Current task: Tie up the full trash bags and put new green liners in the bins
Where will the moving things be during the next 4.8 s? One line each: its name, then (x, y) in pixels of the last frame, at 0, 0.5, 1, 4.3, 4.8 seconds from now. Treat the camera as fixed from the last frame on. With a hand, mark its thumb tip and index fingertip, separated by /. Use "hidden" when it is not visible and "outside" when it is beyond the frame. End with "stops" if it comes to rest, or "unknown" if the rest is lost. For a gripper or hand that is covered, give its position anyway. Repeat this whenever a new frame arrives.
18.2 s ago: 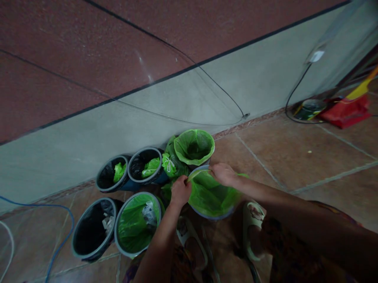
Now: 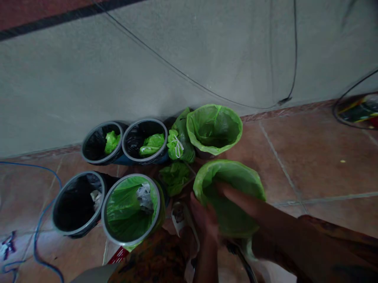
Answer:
left hand: (204, 203)/(191, 192) (206, 170)/(201, 169) unknown

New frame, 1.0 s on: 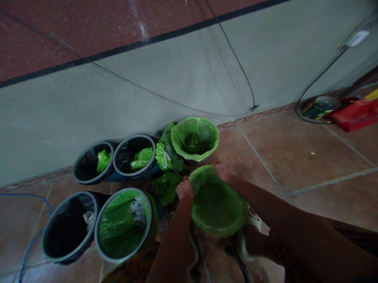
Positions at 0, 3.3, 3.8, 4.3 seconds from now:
right hand: (215, 172)/(214, 170) (224, 165)/(226, 161) (223, 159)/(221, 161) (221, 170)/(218, 167)

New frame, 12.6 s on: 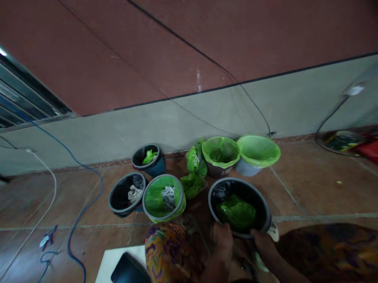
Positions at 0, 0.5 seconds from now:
blue bin with grey rim and black liner: (239, 208) (227, 193)
left hand: (227, 226)/(227, 225) (218, 207)/(217, 209)

